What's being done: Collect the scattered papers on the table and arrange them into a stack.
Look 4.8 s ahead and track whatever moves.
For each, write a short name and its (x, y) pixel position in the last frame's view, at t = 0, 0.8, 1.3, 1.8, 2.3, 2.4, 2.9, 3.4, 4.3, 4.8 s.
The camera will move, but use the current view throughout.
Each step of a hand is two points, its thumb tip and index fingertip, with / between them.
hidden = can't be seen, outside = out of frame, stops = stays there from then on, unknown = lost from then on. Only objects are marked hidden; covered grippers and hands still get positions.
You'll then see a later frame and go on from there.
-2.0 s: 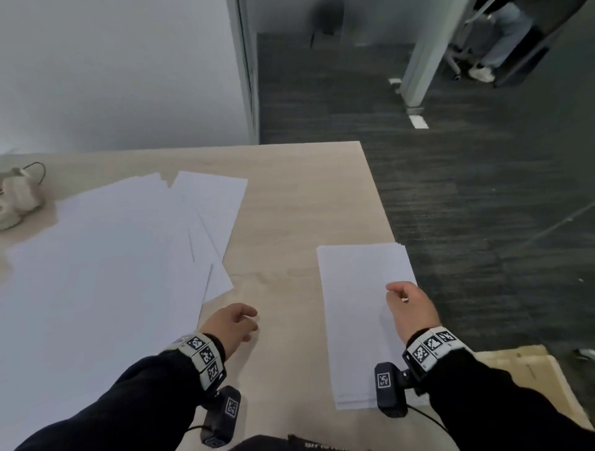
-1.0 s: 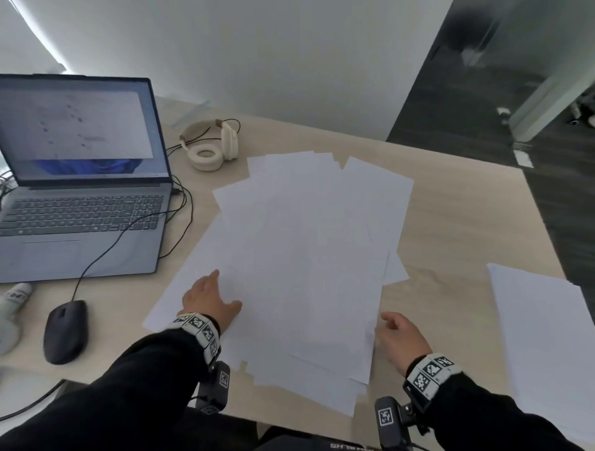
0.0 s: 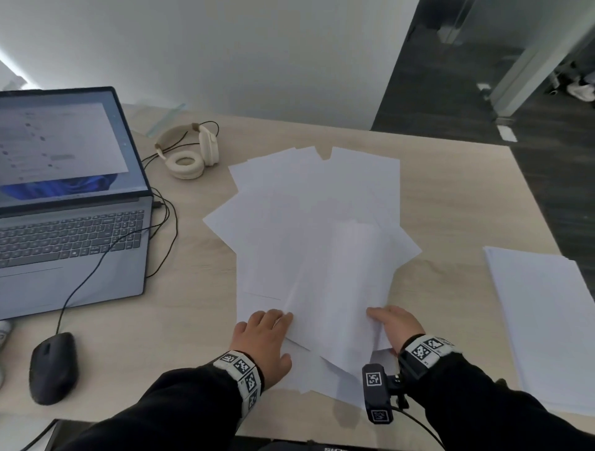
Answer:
bunch of white paper sheets: (339, 293) (408, 286) (353, 284) (350, 291) (399, 303) (401, 302) (351, 292) (400, 294) (360, 305) (420, 261)
left hand: (289, 350)/(290, 308) (279, 311)/(269, 271) (285, 340)/(293, 296) (313, 322)/(301, 287) (286, 331)/(292, 288) (284, 334)/(293, 292) (292, 336)/(284, 285) (273, 293)/(261, 260) (282, 310)/(270, 285) (302, 276)/(299, 263)
right hand: (364, 307)/(371, 312) (427, 315)/(430, 317) (389, 307)/(388, 305) (378, 316)/(379, 313) (448, 325)/(442, 318) (447, 322)/(442, 315) (397, 303)/(391, 298) (448, 314)/(441, 310) (402, 326)/(396, 319) (469, 289)/(460, 287)

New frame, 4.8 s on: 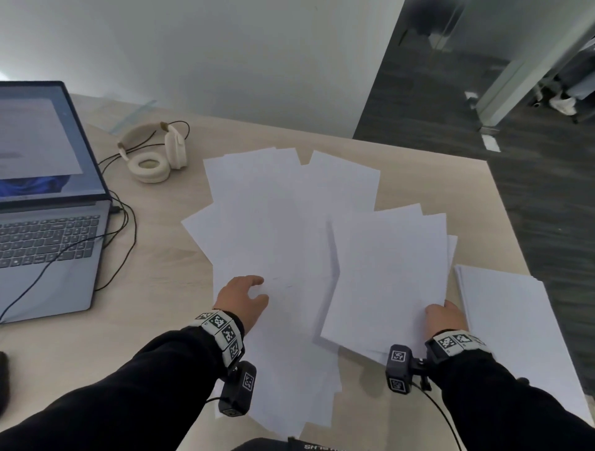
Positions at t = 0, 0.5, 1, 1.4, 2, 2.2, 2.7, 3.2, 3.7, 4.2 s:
bunch of white paper sheets: (390, 279) (350, 232) (323, 232) (319, 236) (315, 231) (316, 231) (326, 230) (417, 224) (453, 285) (515, 270)
left hand: (264, 294)/(263, 279) (283, 274)/(264, 243) (285, 285)/(280, 248) (282, 284)/(272, 247) (283, 284)/(273, 247) (283, 285)/(273, 247) (288, 295)/(266, 247) (271, 303)/(261, 263) (341, 278)/(327, 265) (451, 286)/(440, 273)
right hand: (436, 312)/(428, 309) (390, 250)/(384, 247) (359, 238)/(362, 239) (346, 242)/(351, 246) (345, 234)/(354, 232) (343, 230)/(350, 232) (352, 245)/(351, 244) (441, 257)/(440, 263) (483, 327)/(493, 345) (528, 340)/(548, 356)

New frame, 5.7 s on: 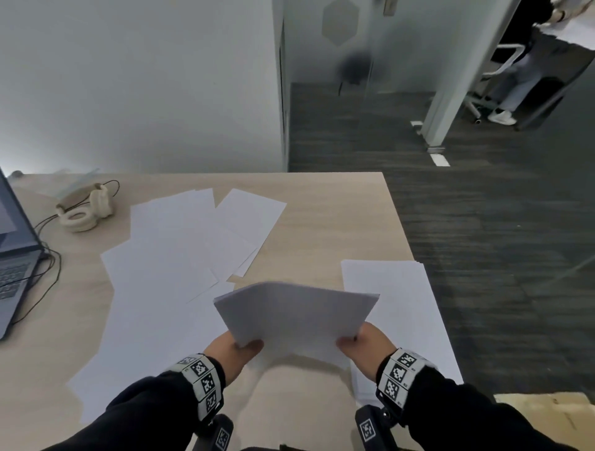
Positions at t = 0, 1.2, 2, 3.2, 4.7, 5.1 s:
bunch of white paper sheets: (297, 318) (389, 327) hidden hidden hidden hidden
bunch of white paper sheets: (153, 339) (153, 339) (169, 356) (161, 357) (152, 345) (150, 344)
left hand: (262, 341)/(264, 335) (322, 339)/(324, 340) (106, 365)/(101, 348) (123, 341)/(119, 325) (116, 340)/(117, 331) (114, 345)/(115, 341)
right hand: (342, 341)/(336, 344) (440, 325)/(438, 319) (233, 333)/(231, 334) (198, 317)/(215, 315) (195, 327)/(208, 323) (171, 337)/(182, 345)

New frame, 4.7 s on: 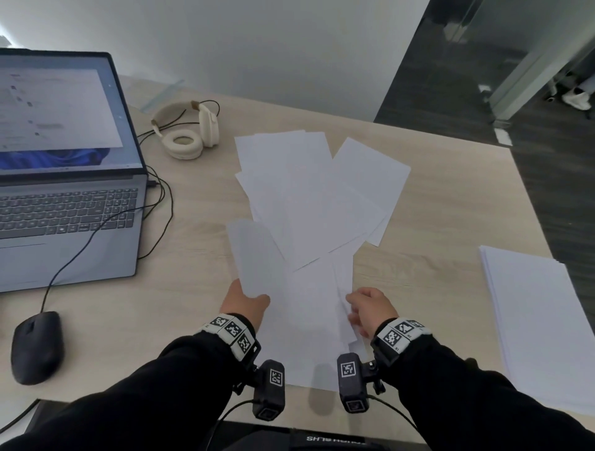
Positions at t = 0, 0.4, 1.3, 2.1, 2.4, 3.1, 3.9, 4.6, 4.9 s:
bunch of white paper sheets: (296, 307) (295, 305) (343, 323) (356, 315) (360, 310) (367, 308) (379, 244) (404, 270) (458, 279)
left hand: (262, 296)/(256, 285) (259, 301)/(255, 295) (330, 286)/(331, 249) (316, 307)/(322, 271) (320, 328)/(329, 287) (309, 297)/(282, 250) (332, 252)/(331, 225) (357, 285)/(358, 268) (404, 285)/(404, 281)
right hand: (349, 297)/(354, 292) (328, 304)/(334, 313) (376, 318)/(372, 311) (392, 318)/(389, 312) (404, 317)/(401, 312) (403, 321)/(400, 311) (404, 277)/(402, 253) (430, 300)/(430, 303) (474, 305)/(467, 289)

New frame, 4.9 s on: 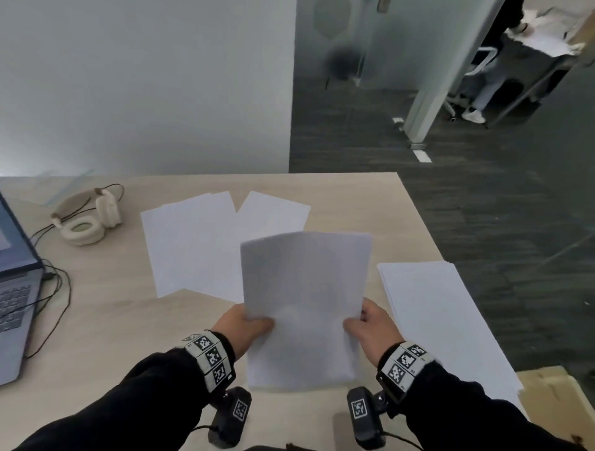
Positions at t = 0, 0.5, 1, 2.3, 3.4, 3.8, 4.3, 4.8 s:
bunch of white paper sheets: (304, 309) (436, 328) (442, 327) hidden hidden hidden hidden hidden
bunch of white paper sheets: (218, 242) (218, 242) (218, 242) (228, 250) (241, 301) (246, 310) (256, 289) (261, 293)
left hand: (273, 324)/(277, 319) (391, 315)/(390, 317) (399, 315)/(399, 310) (174, 276)/(160, 252) (203, 314)/(193, 273) (203, 308)/(186, 270) (197, 293)/(192, 281) (225, 290)/(225, 283)
right hand: (348, 326)/(339, 312) (481, 336)/(476, 318) (489, 326)/(486, 313) (258, 282)/(272, 254) (256, 312)/(264, 273) (275, 305)/(280, 298) (303, 295)/(307, 293) (294, 285)/(309, 283)

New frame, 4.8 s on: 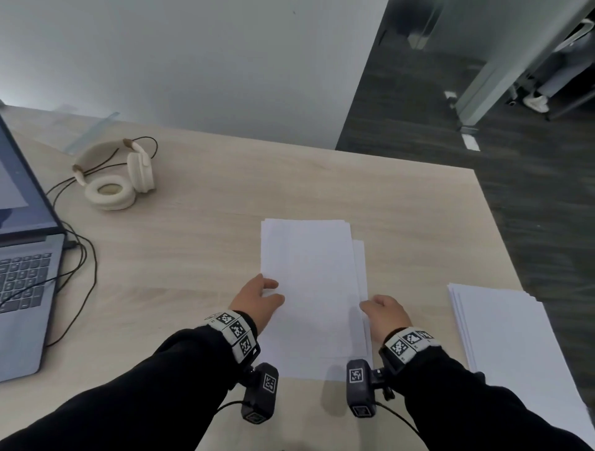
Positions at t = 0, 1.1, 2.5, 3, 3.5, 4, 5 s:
stack of white paper: (515, 349) (515, 349) (541, 391) (548, 392) (503, 300) (485, 298) (504, 306)
bunch of white paper sheets: (312, 298) (371, 339) hidden hidden hidden hidden hidden
left hand: (279, 296)/(278, 285) (323, 335)/(328, 324) (522, 393)/(514, 387) (500, 379)/(485, 354) (472, 315)/(462, 298) (452, 310)/(459, 306) (486, 344)/(448, 296)
right hand: (360, 303)/(371, 297) (402, 348)/(394, 335) (566, 403)/(561, 405) (590, 425)/(576, 391) (548, 354)/(552, 328) (523, 335)/(516, 318) (568, 320)/(565, 298)

